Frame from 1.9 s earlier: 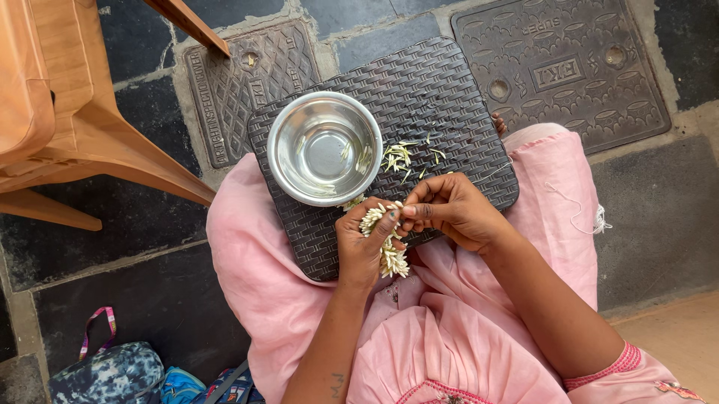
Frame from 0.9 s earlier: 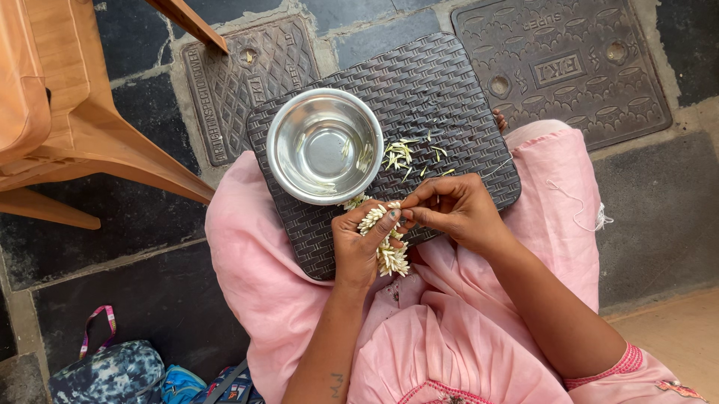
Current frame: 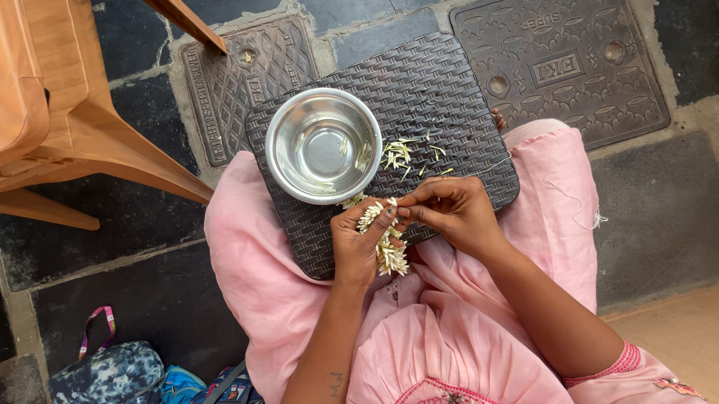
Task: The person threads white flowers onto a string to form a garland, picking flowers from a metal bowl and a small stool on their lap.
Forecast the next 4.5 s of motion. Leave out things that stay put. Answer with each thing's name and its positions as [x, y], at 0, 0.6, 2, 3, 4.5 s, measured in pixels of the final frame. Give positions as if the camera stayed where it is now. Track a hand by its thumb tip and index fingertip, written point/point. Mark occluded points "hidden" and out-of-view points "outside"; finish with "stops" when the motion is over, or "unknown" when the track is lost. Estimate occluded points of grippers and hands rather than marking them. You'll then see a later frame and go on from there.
small white flower bud: hidden hidden hidden [432, 149] [399, 211]
left hand: [391, 211]/[393, 204] [396, 211]/[398, 210] [401, 218]/[404, 215] [399, 217]/[402, 215] [390, 212]/[395, 205]
right hand: [408, 212]/[401, 205] [436, 156]/[428, 148] [441, 165]/[434, 157] [446, 150]/[442, 143] [410, 215]/[407, 208]

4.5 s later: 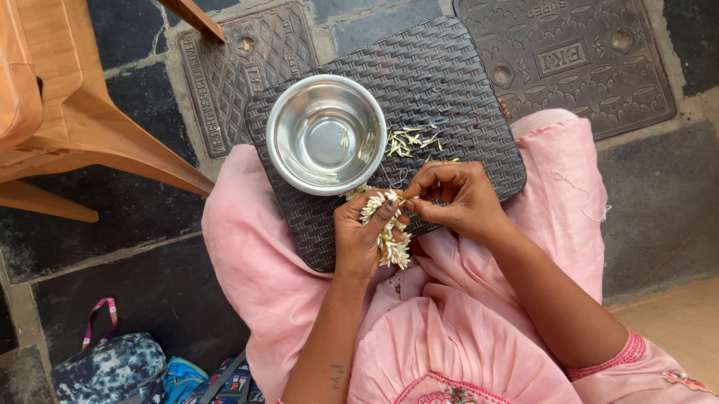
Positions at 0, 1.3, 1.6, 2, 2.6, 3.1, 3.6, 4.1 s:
white flower garland on thread: [385, 227] [388, 226] [393, 231] [396, 244] [396, 226] [399, 228] [403, 225] [403, 222]
left hand: [393, 202]/[398, 195] [386, 204]/[384, 198] [388, 216]/[392, 208] [396, 229]/[397, 218] [388, 213]/[380, 203] [396, 214]/[390, 205] [413, 216]/[407, 208] [399, 213]/[401, 195]
right hand: [413, 205]/[410, 198] [424, 191]/[418, 203] [408, 211]/[409, 207] [409, 203]/[424, 200] [463, 174]/[466, 167] [421, 208]/[413, 190] [423, 206]/[423, 191] [430, 212]/[415, 209]

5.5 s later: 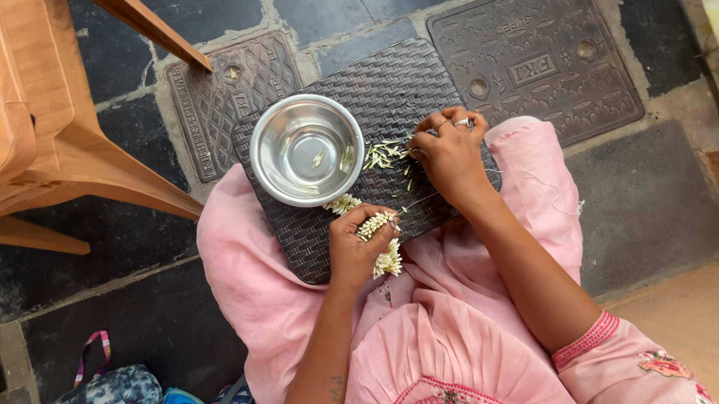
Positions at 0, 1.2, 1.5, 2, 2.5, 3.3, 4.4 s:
small white flower bud: [406, 151] [391, 186] [387, 207] [383, 208] [381, 206] hidden hidden
left hand: [394, 223]/[393, 217] [385, 215]/[384, 203] [383, 214]/[383, 204] [383, 213]/[384, 207] stops
right hand: [414, 152]/[413, 150] [403, 187]/[402, 185] [400, 207]/[396, 203] [396, 215]/[394, 207] [396, 214]/[392, 205] [398, 144]/[398, 140] [388, 144]/[380, 137]

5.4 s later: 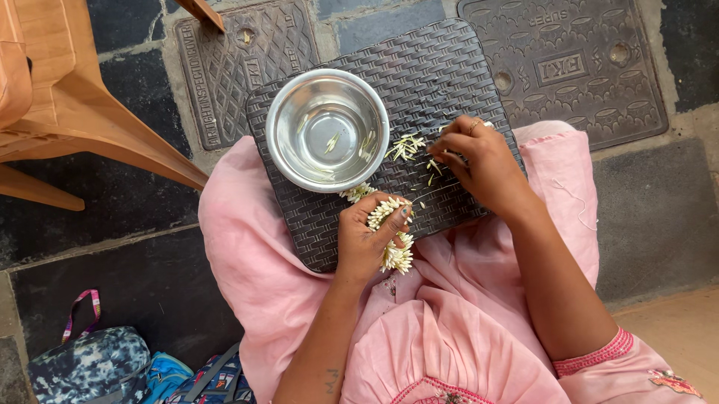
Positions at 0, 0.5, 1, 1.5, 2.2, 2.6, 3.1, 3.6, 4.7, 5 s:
small white flower bud: hidden hidden hidden hidden hidden [408, 175] [403, 176] [411, 181] [402, 202] hidden
right hand: [443, 155]/[436, 146] [443, 161]/[437, 159] [448, 152]/[437, 147] [413, 155]/[402, 152] [411, 178]/[413, 171] [426, 179]/[418, 171] [415, 183]/[411, 175] [421, 191]/[422, 182] [425, 211]/[417, 198] [425, 200]/[424, 199]

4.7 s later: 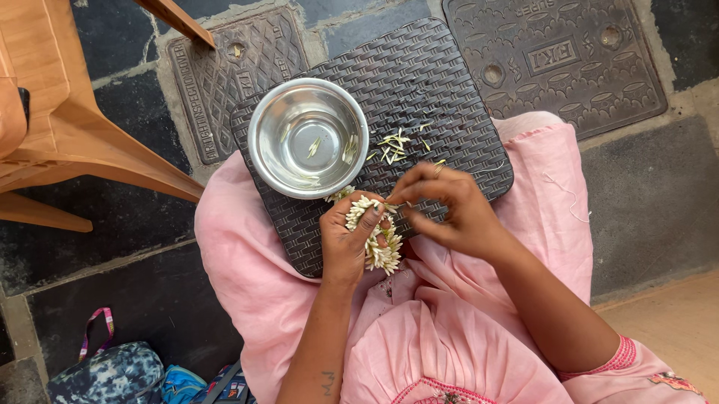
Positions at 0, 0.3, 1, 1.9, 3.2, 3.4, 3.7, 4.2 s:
left hand: [380, 207]/[381, 202] [381, 213]/[384, 207] [396, 230]/[402, 222] [390, 217]/[393, 208] [380, 224]/[394, 193] [384, 223]/[395, 195] [380, 217]/[389, 207] [373, 202]/[378, 199]
right hand: [403, 211]/[394, 199] [404, 199]/[405, 199] [397, 191]/[405, 189] [400, 196]/[399, 182] [399, 225]/[387, 217] [403, 223]/[388, 221] [408, 218]/[391, 217] [489, 165]/[483, 175]

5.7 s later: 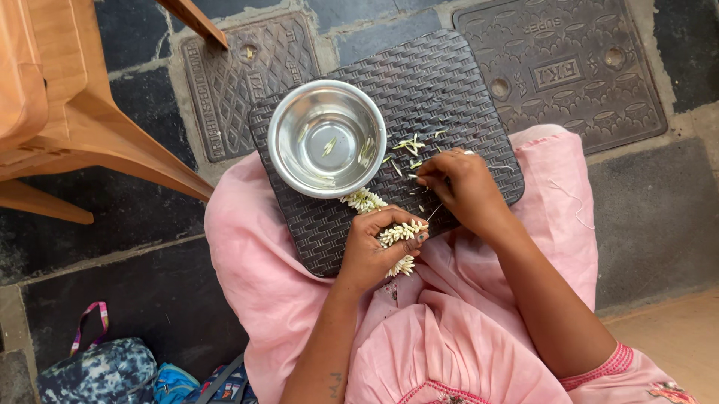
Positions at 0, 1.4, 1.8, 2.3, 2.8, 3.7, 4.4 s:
small white flower bud: hidden [441, 170] [439, 161] [395, 169] [392, 171] [403, 207] [406, 210]
left hand: [423, 238]/[423, 226] [425, 241]/[424, 230] [425, 239]/[425, 227] [426, 240]/[422, 229] [419, 228]/[413, 219] [403, 213]/[405, 205] [403, 217]/[406, 213]
right hand: [423, 180]/[425, 175] [460, 169]/[448, 163] [449, 166]/[448, 155] [404, 166]/[398, 165] [403, 170]/[400, 164] [418, 204]/[417, 198] [418, 212]/[417, 197]

